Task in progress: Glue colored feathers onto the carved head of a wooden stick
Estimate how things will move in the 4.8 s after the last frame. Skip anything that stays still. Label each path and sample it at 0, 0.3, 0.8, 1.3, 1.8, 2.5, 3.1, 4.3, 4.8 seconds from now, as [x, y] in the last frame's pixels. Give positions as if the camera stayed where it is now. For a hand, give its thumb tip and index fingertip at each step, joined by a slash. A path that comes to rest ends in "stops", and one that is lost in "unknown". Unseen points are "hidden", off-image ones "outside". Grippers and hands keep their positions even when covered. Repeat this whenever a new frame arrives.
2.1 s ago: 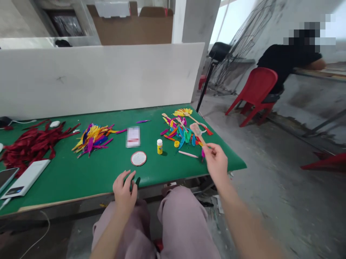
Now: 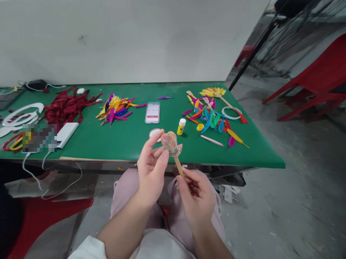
left hand: [168, 149]/[163, 132] [161, 146]/[160, 132] [167, 148]/[166, 147] [167, 148]/[167, 148] [166, 147]/[165, 150] [162, 149]/[162, 147] [162, 149]/[163, 150] [162, 155]/[163, 151] [160, 156]/[162, 154]
right hand: [178, 177]/[180, 169] [179, 177]/[182, 169] [183, 176]/[186, 167] [184, 176]/[185, 167] [184, 176]/[185, 169] [188, 172]/[186, 167] [184, 175]/[183, 169] stops

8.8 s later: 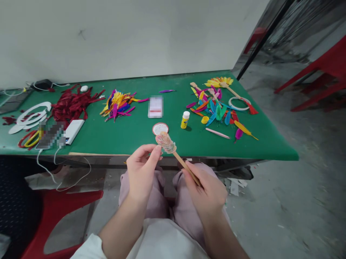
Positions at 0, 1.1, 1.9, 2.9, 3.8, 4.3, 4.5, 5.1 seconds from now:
left hand: [159, 147]/[159, 149] [159, 152]/[159, 150] [159, 153]/[157, 151] [160, 154]/[152, 143] [156, 151]/[150, 131] [158, 150]/[153, 138] [159, 153]/[158, 145] [158, 150]/[160, 147]

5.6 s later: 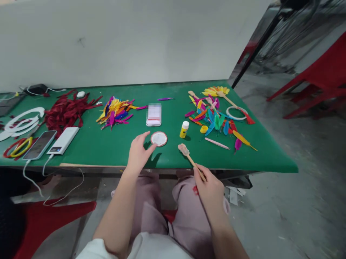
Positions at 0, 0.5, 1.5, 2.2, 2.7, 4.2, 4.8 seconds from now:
wooden stick with carved head: [192, 163] [187, 156] [175, 147] [181, 150] [186, 148] stops
yellow and white glue stick: [184, 129] [184, 129] [185, 129] [245, 137] [253, 130] [234, 117] [242, 120]
left hand: [156, 144]/[151, 132] [162, 143]/[158, 130] [173, 145]/[173, 136] [188, 157]/[192, 151] [190, 154]/[196, 150] [190, 145]/[196, 145] [190, 146]/[195, 145]
right hand: [195, 169]/[195, 166] [193, 163]/[192, 163] [181, 132]/[189, 128] [233, 133]/[235, 136] [240, 127]/[244, 130] [222, 123]/[228, 122] [231, 127]/[235, 125]

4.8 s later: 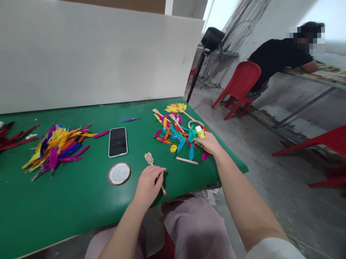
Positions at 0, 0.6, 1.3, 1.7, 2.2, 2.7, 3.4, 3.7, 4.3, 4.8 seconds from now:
yellow and white glue stick: [201, 133] [185, 134] [195, 130] [185, 137] [191, 133] [185, 140] [201, 139] [194, 144] [215, 138] [195, 149]
blue feather: hidden hidden hidden hidden hidden hidden hidden hidden [209, 151] [175, 153]
left hand: [162, 173]/[166, 170] [162, 173]/[167, 170] [162, 173]/[167, 170] [163, 173]/[168, 170] [162, 173]/[168, 171] [163, 173]/[168, 171] [163, 174]/[168, 171] [163, 174]/[168, 172] [163, 174]/[168, 171] [172, 162]/[175, 155]
right hand: [194, 140]/[197, 138] [181, 140]/[184, 136] [190, 136]/[192, 133] [185, 143]/[185, 140] [185, 141]/[189, 139] [182, 147]/[183, 142] [193, 144]/[200, 144] [190, 151]/[193, 148] [203, 144]/[210, 144] [187, 162]/[194, 160]

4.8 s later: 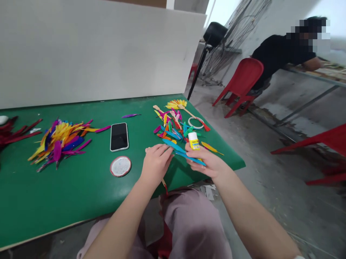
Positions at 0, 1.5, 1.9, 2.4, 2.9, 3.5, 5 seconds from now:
yellow and white glue stick: [194, 142] [196, 129] [196, 136] [207, 131] [203, 130] [194, 129] [195, 134]
blue feather: [175, 147] [156, 135] [161, 134] [182, 139] [187, 149] [188, 150] [190, 155]
blue feather: [192, 158] [187, 135] [186, 136] [195, 124] [194, 122] [186, 129] [189, 128]
left hand: [171, 155]/[174, 149] [162, 150]/[160, 151] [164, 150]/[163, 150] [178, 155]/[180, 156] [181, 160]/[183, 157] [180, 163]/[184, 160] [182, 167]/[186, 166]
right hand: [186, 154]/[192, 153] [191, 133]/[194, 132] [190, 142]/[196, 140] [196, 133]/[201, 133] [193, 132]/[198, 132] [189, 133]/[192, 133] [191, 139]/[193, 137]

